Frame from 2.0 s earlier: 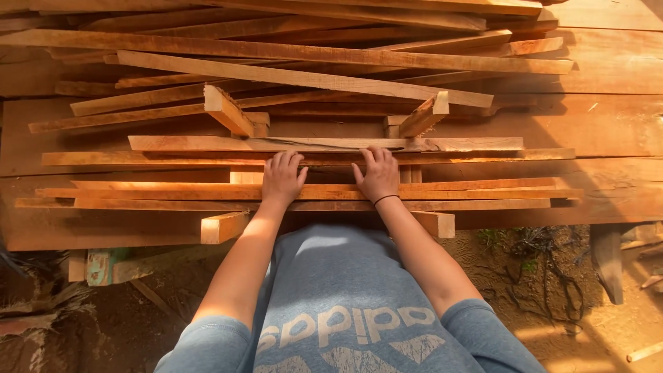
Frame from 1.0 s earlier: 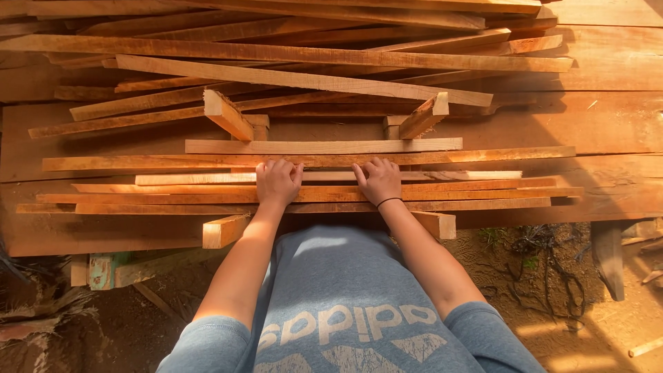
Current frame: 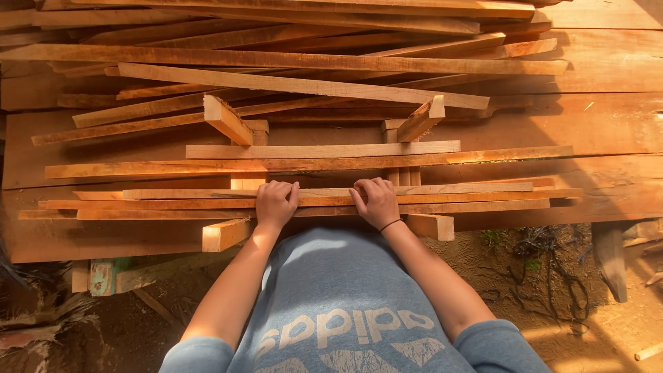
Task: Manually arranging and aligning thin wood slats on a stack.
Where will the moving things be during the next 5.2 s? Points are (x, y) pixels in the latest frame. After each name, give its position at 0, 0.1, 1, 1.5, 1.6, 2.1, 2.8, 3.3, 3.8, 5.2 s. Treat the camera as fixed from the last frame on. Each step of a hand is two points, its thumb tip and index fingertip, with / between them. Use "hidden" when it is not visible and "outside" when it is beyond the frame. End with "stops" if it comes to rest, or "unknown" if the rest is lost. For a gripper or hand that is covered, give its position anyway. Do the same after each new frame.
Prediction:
long golden wood slat: (311, 164) (311, 164) (312, 177) (313, 182) (313, 181) (324, 176) (309, 179) (312, 181) (311, 182) (316, 174)
short pale wood slat: (323, 151) (323, 151) (323, 151) (323, 151) (323, 151) (323, 151) (323, 151) (323, 151) (323, 151) (324, 178)
left hand: (298, 184)/(294, 195) (298, 183)/(293, 194) (305, 174)/(297, 163) (305, 175)/(296, 184) (306, 174)/(295, 184) (302, 176)/(297, 170) (300, 171)/(293, 180) (302, 170)/(292, 170) (301, 165)/(293, 177) (303, 168)/(298, 174)
right hand: (352, 191)/(356, 186) (353, 190)/(355, 188) (346, 173)/(359, 171) (346, 175)/(359, 180) (345, 173)/(362, 181) (346, 175)/(357, 166) (348, 173)/(355, 180) (344, 173)/(362, 175) (352, 166)/(358, 174) (354, 172)/(360, 173)

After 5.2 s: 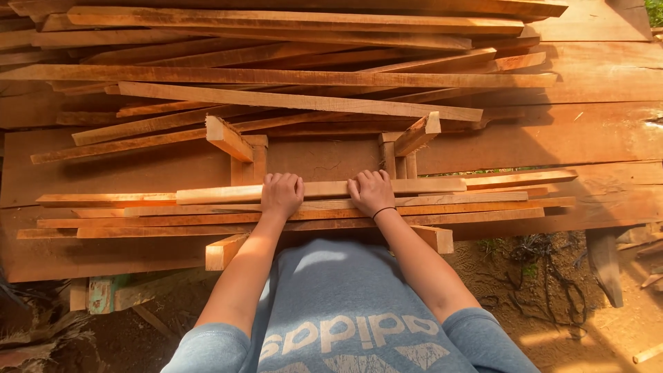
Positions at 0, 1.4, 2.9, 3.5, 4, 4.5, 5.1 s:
left hand: (301, 179)/(295, 185) (304, 184)/(298, 192) (301, 187)/(298, 196) (307, 183)/(303, 190) (308, 182)/(303, 187) (307, 182)/(298, 193) (325, 236)/(318, 184)
right hand: (351, 183)/(358, 182) (347, 183)/(354, 186) (340, 190)/(352, 191) (329, 187)/(348, 184) (326, 195)/(341, 187) (325, 190)/(340, 188) (328, 203)/(337, 188)

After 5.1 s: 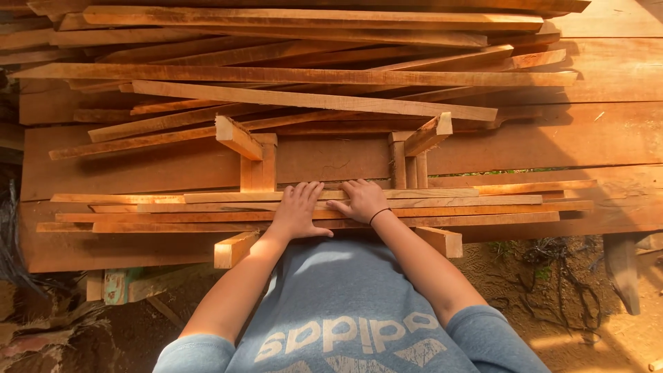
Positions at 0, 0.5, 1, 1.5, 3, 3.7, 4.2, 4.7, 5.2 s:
pale wood slat with dark bark streak: (339, 204) (342, 197) (335, 200) (327, 177) hidden hidden (325, 162) (323, 171) (325, 173)
long golden wood slat: (323, 192) (329, 186) (318, 189) (318, 176) hidden hidden (313, 160) (309, 165) (308, 167)
short pale wood slat: (331, 195) (333, 187) (329, 190) (325, 171) hidden hidden (320, 154) (318, 160) (321, 162)
medium orange wood slat: (326, 208) (330, 199) (322, 203) (318, 181) hidden hidden (311, 167) (311, 175) hidden
long orange wood slat with knot: (324, 214) (329, 207) (317, 210) (319, 189) hidden hidden (311, 168) (309, 178) (306, 179)
medium tan wood slat: (325, 224) (330, 216) (321, 221) (319, 198) (305, 148) (314, 150) (311, 179) (308, 189) (308, 191)
long thin brown wood slat: hidden hidden hidden hidden (294, 163) (306, 167) (299, 187) hidden hidden
left hand: (328, 236)/(322, 184) (330, 222)/(321, 188) (289, 208)/(315, 207) (263, 200)/(297, 198) (260, 116)/(298, 138) (255, 133)/(289, 161) (269, 162)/(289, 180) (267, 178)/(290, 181) (271, 176)/(296, 179)
right hand: (331, 203)/(341, 189) (343, 227)/(335, 179) (342, 228)/(335, 181) (336, 211)/(339, 177) (350, 179)/(334, 146) (312, 126)/(341, 148) (319, 170)/(342, 162) (320, 186)/(337, 160) (326, 169)/(345, 169)

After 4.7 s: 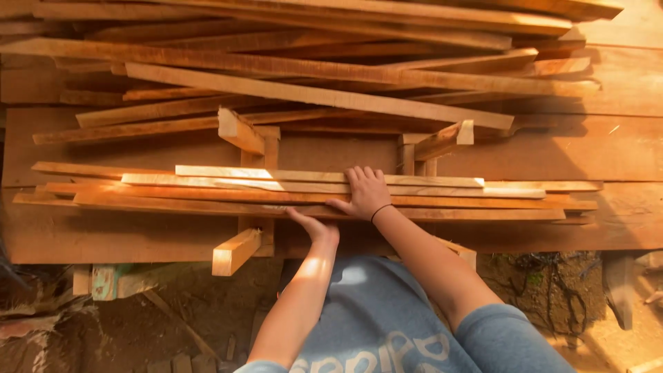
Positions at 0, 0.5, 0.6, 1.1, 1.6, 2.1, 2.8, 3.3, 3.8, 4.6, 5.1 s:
pale wood slat with dark bark streak: (334, 188) (335, 189) (335, 191) (339, 167) (331, 155) hidden hidden hidden hidden hidden hidden
short pale wood slat: (329, 176) (331, 177) (330, 180) (330, 157) (326, 148) hidden hidden hidden hidden hidden hidden
long orange wood slat with knot: (321, 198) (318, 199) (316, 200) (328, 177) (314, 160) hidden hidden hidden (339, 182) stops
medium tan wood slat: (320, 210) (320, 212) (317, 212) (326, 181) (321, 165) (313, 145) (325, 162) (335, 162) (334, 174) stops
long thin brown wood slat: hidden hidden hidden (315, 194) (309, 186) (307, 166) (312, 177) (325, 175) (334, 240) (324, 243) (324, 243)
left hand: (278, 199)/(299, 195) (282, 197)/(304, 194) (281, 196)/(302, 192) (275, 176)/(308, 181) (271, 181)/(308, 168) (268, 155)/(313, 163) (295, 170)/(310, 174) (306, 190)/(308, 164) (305, 248)/(306, 226) (314, 218)/(308, 205) (306, 203)/(298, 181)
right hand: (330, 204)/(348, 175) (337, 186)/(355, 184) (335, 191)/(353, 187) (330, 158)/(351, 167) (324, 144)/(338, 155) (353, 186)/(338, 135) (348, 194)/(345, 157) (357, 188)/(356, 160) (364, 248)/(362, 227) (353, 218)/(361, 202) (357, 201)/(368, 181)

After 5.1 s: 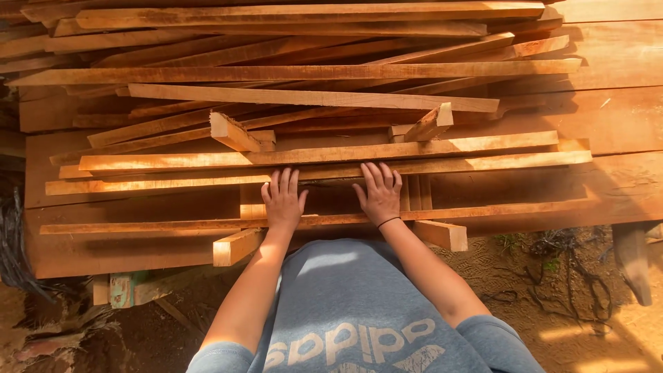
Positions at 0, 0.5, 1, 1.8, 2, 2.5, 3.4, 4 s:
medium orange wood slat: hidden (332, 173) (332, 173) (332, 173) (332, 173) (332, 169) (330, 180) (329, 187)
long thin orange-brown wood slat: (320, 173) (326, 200) (325, 220) (322, 201) (323, 207) (318, 206) (323, 210) (318, 208)
left hand: (305, 191)/(296, 170) (301, 213)/(297, 195) (303, 229)/(305, 216) (314, 204)/(300, 199) (318, 213)/(300, 205) (303, 184)/(296, 168) (298, 231)/(301, 216) (297, 196)/(292, 184)
right hand: (354, 184)/(362, 163) (365, 208)/(361, 189) (368, 225)/(363, 212) (351, 208)/(362, 196) (353, 220)/(364, 201) (362, 178)/(370, 162) (371, 225)/(370, 215) (366, 190)/(366, 179)

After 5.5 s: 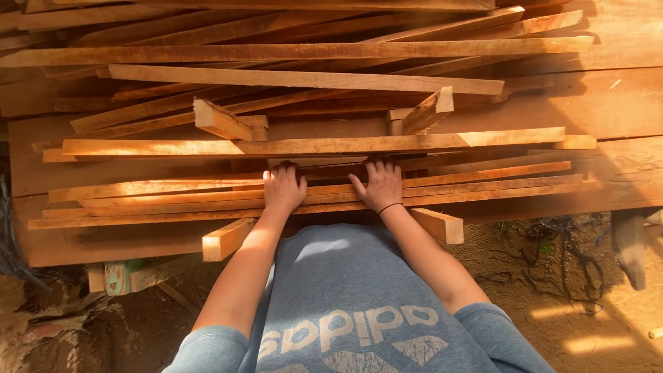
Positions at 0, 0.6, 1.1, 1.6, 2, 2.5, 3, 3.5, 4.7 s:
long orange wood slat with knot: (319, 150) (319, 150) (319, 150) (319, 150) (319, 150) (319, 150) (319, 150) (319, 150) (341, 217)
medium tan wood slat: (315, 145) (315, 145) (315, 145) (315, 145) (306, 162) (312, 220) (314, 210) (309, 214) (327, 207)
left hand: (303, 178)/(293, 173) (305, 178)/(290, 172) (303, 167)/(289, 171) (301, 163)/(297, 153) (289, 172)/(286, 156) (288, 228)/(287, 212) (293, 223)/(295, 210) (304, 218)/(292, 213) (297, 231)/(294, 213)
right hand: (351, 178)/(369, 170) (352, 169)/(366, 168) (355, 164)/(366, 165) (348, 166)/(356, 150) (359, 166)/(365, 151) (365, 223)/(365, 208) (361, 218)/(361, 205) (342, 220)/(357, 210) (381, 226)/(381, 209)

